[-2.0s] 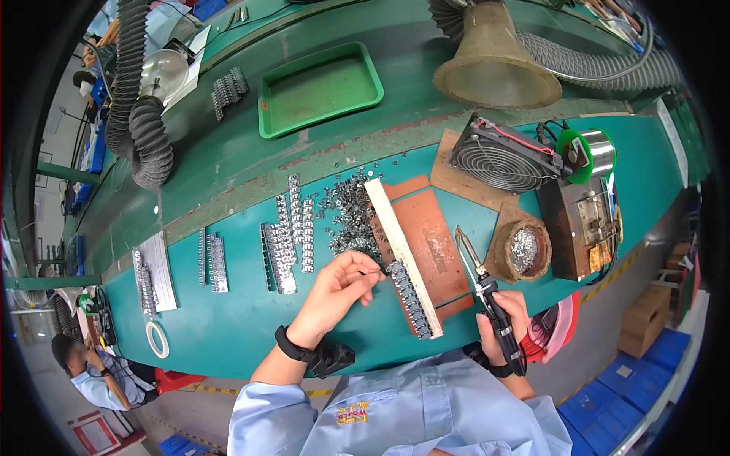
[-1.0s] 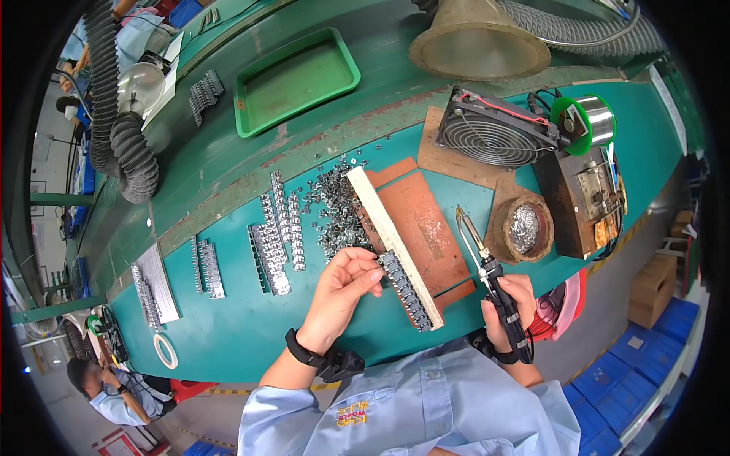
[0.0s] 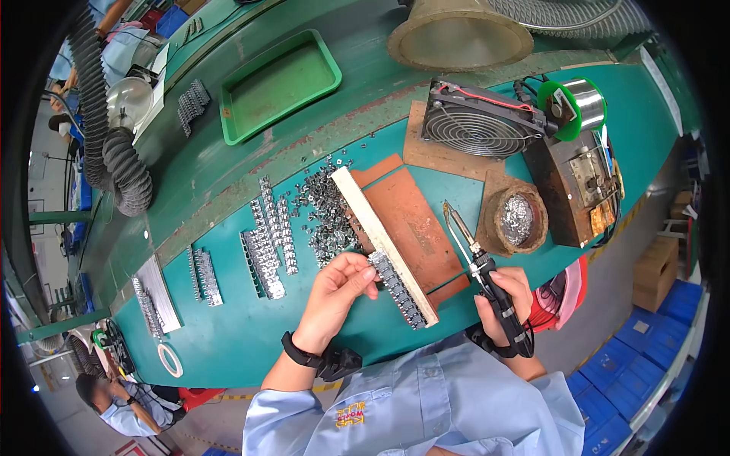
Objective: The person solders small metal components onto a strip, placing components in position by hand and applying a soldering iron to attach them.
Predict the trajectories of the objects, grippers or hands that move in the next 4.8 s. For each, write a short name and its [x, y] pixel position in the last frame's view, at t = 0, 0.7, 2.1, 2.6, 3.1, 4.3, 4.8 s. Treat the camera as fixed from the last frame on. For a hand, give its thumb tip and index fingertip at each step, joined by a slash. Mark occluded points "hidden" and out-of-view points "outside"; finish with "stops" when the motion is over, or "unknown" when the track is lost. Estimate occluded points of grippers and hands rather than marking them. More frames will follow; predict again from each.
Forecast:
black soldering iron: [485, 271] [460, 310] [449, 308] [450, 311] [470, 298] [467, 281] [467, 280]
left hand: [367, 271]/[367, 262] [373, 270]/[377, 274] [374, 268]/[376, 274] [374, 268]/[377, 274] [374, 268]/[377, 275] [338, 271]/[333, 265] [352, 281]/[352, 267]
right hand: [473, 296]/[493, 274] [459, 337]/[472, 309] [450, 333]/[455, 307] [453, 333]/[458, 308] [460, 329]/[474, 302] [460, 305]/[479, 283] [461, 305]/[480, 283]

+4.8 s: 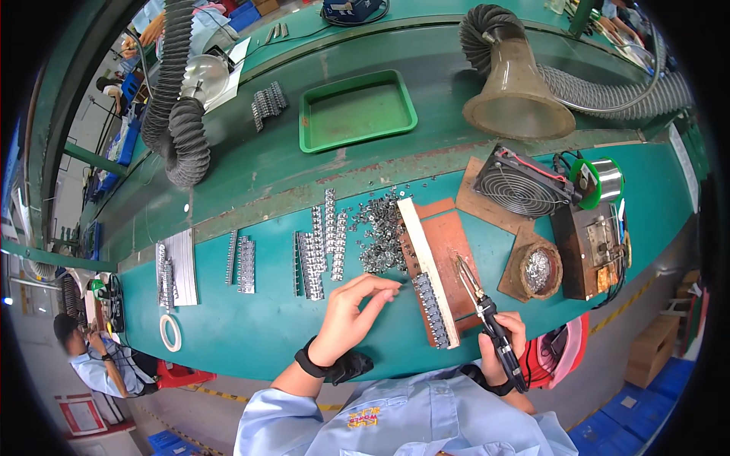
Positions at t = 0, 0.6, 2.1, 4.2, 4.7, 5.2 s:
black soldering iron: [488, 315] [482, 315] [486, 316] [477, 341] [473, 339] [479, 338]
small metal component: [401, 287] [410, 298] [419, 297] hidden hidden [419, 297]
left hand: [391, 297]/[395, 285] [403, 300]/[404, 290] [413, 299]/[417, 302] unknown
right hand: [479, 335]/[499, 318] [472, 335]/[492, 317] [478, 336]/[497, 319] [473, 364]/[490, 339] [469, 362]/[484, 339] [473, 362]/[492, 337]

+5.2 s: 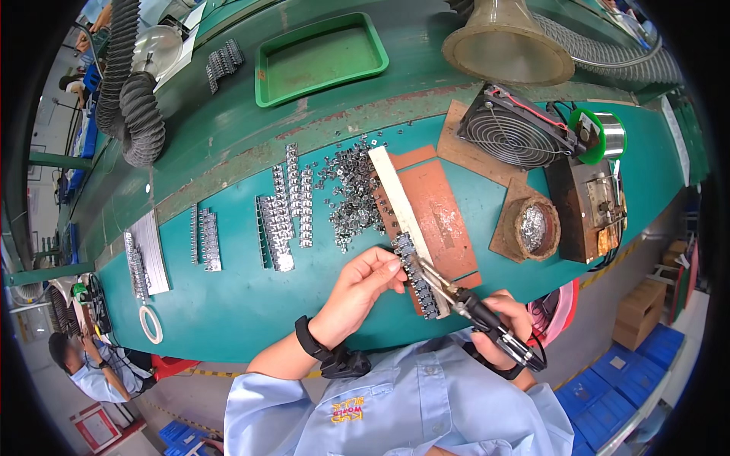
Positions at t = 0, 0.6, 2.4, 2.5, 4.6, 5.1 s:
black soldering iron: [473, 307] [472, 312] [472, 306] [472, 306] [440, 277] [458, 265]
small metal component: [401, 261] [402, 262] [399, 263] [399, 263] [397, 319] [396, 286]
left hand: [394, 264]/[400, 267] [393, 263]/[399, 267] [392, 265]/[397, 268] [392, 265]/[397, 268] [383, 315]/[389, 311] [387, 292]/[389, 286]
right hand: [467, 334]/[488, 306] [467, 339]/[492, 314] [467, 334]/[489, 310] [468, 334]/[489, 310] [405, 325]/[436, 316] [422, 315]/[451, 298]

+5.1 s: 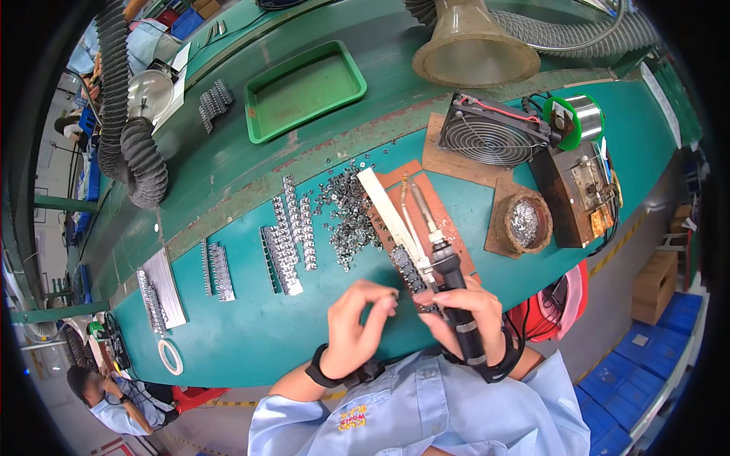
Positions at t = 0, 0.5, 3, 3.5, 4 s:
black soldering iron: [449, 269] [488, 301] [492, 315] [466, 314] [462, 316]
small metal component: [396, 296] [399, 275] [400, 274] [401, 274] hidden
left hand: [388, 303]/[390, 297] [391, 277]/[397, 280] stops
right hand: [423, 320]/[445, 300] [479, 340]/[498, 301] [494, 341]/[510, 311] [468, 340]/[479, 315] [467, 344]/[477, 316]

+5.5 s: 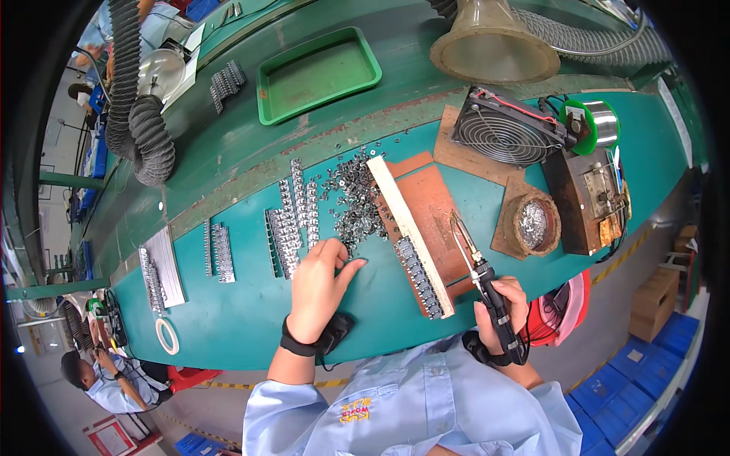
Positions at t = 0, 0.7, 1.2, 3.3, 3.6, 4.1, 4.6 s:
black soldering iron: [485, 282] [484, 281] [483, 280] [480, 283] [480, 284] [482, 310] [470, 314]
small metal component: hidden hidden [369, 256] [405, 273] stops
left hand: [357, 262]/[344, 260] [352, 253]/[341, 251] [364, 262]/[358, 257] [401, 275]/[391, 264] [400, 278]/[400, 277] [401, 273]/[404, 280] [404, 273]/[407, 280]
right hand: [475, 301]/[496, 283] [475, 305]/[494, 285] [473, 305]/[494, 284] [469, 308]/[491, 287] [470, 307]/[491, 287] [479, 332]/[496, 306] [469, 341]/[482, 314]

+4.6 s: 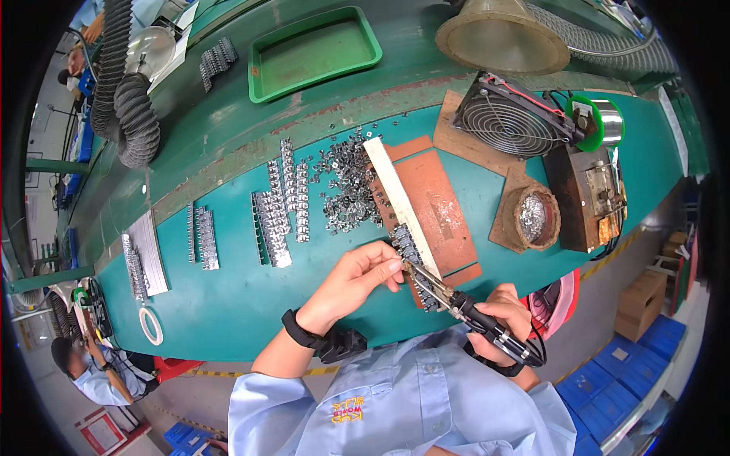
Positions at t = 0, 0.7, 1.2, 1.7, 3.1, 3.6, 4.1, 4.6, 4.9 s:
black soldering iron: [467, 308] [467, 308] [470, 310] [484, 304] [483, 262] [462, 269] [428, 269] stops
small metal component: hidden hidden hidden hidden [376, 259] [402, 301] [405, 306] stops
right hand: [464, 335]/[479, 308] [466, 336]/[480, 306] [467, 337]/[481, 309] [478, 333]/[495, 301] [471, 287]/[495, 265] [446, 302]/[467, 275] [414, 309]/[427, 284] stops

